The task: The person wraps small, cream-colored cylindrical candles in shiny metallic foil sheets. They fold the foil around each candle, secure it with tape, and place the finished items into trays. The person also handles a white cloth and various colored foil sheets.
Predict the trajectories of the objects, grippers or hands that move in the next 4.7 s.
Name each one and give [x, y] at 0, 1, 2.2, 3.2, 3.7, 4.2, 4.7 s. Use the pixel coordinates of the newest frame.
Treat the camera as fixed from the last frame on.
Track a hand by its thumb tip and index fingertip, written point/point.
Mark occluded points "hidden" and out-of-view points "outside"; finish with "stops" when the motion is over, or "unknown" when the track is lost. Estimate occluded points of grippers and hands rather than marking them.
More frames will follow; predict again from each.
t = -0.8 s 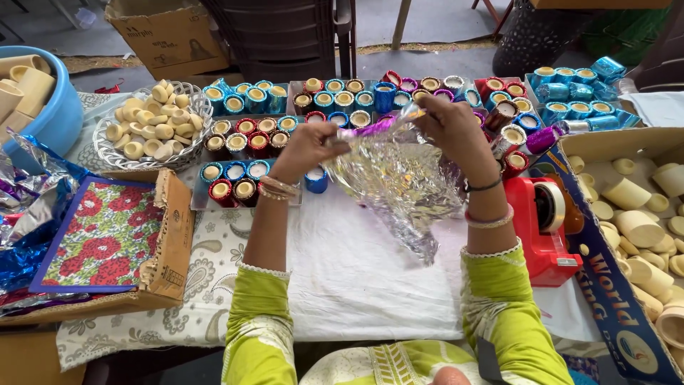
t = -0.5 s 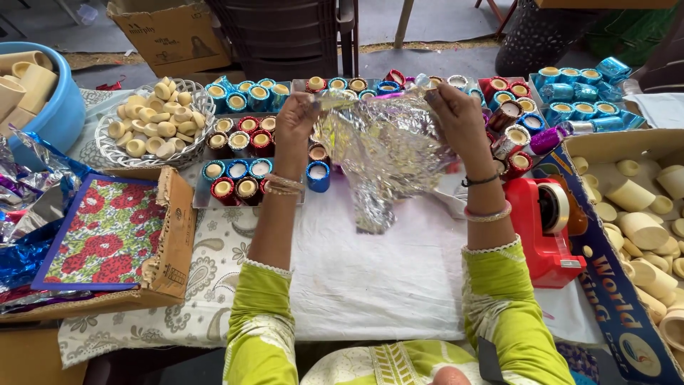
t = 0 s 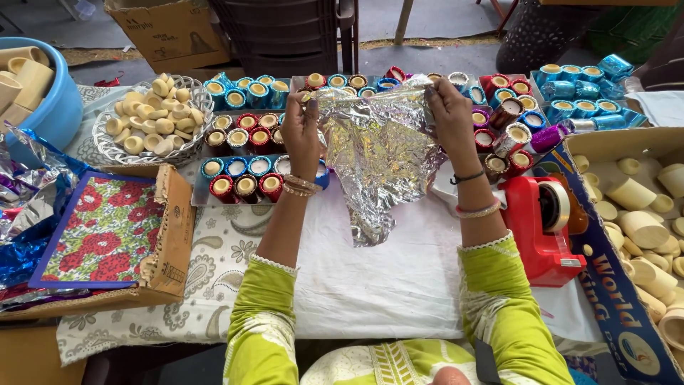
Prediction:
silver and purple foil sheet: [376, 153] [367, 178] [372, 176] [391, 183] [395, 170] [390, 196] [369, 210]
left hand: [317, 103]/[315, 98] [359, 146]/[353, 111] [350, 136]/[341, 133] [366, 130]/[365, 129] [367, 157]/[361, 143] [343, 167]/[345, 162] [317, 193]/[318, 190]
right hand: [429, 90]/[430, 96] [393, 122]/[397, 118] [397, 118]/[400, 120] [396, 119]/[399, 119] [430, 96]/[434, 99] [403, 114]/[409, 116] [365, 141]/[367, 134]

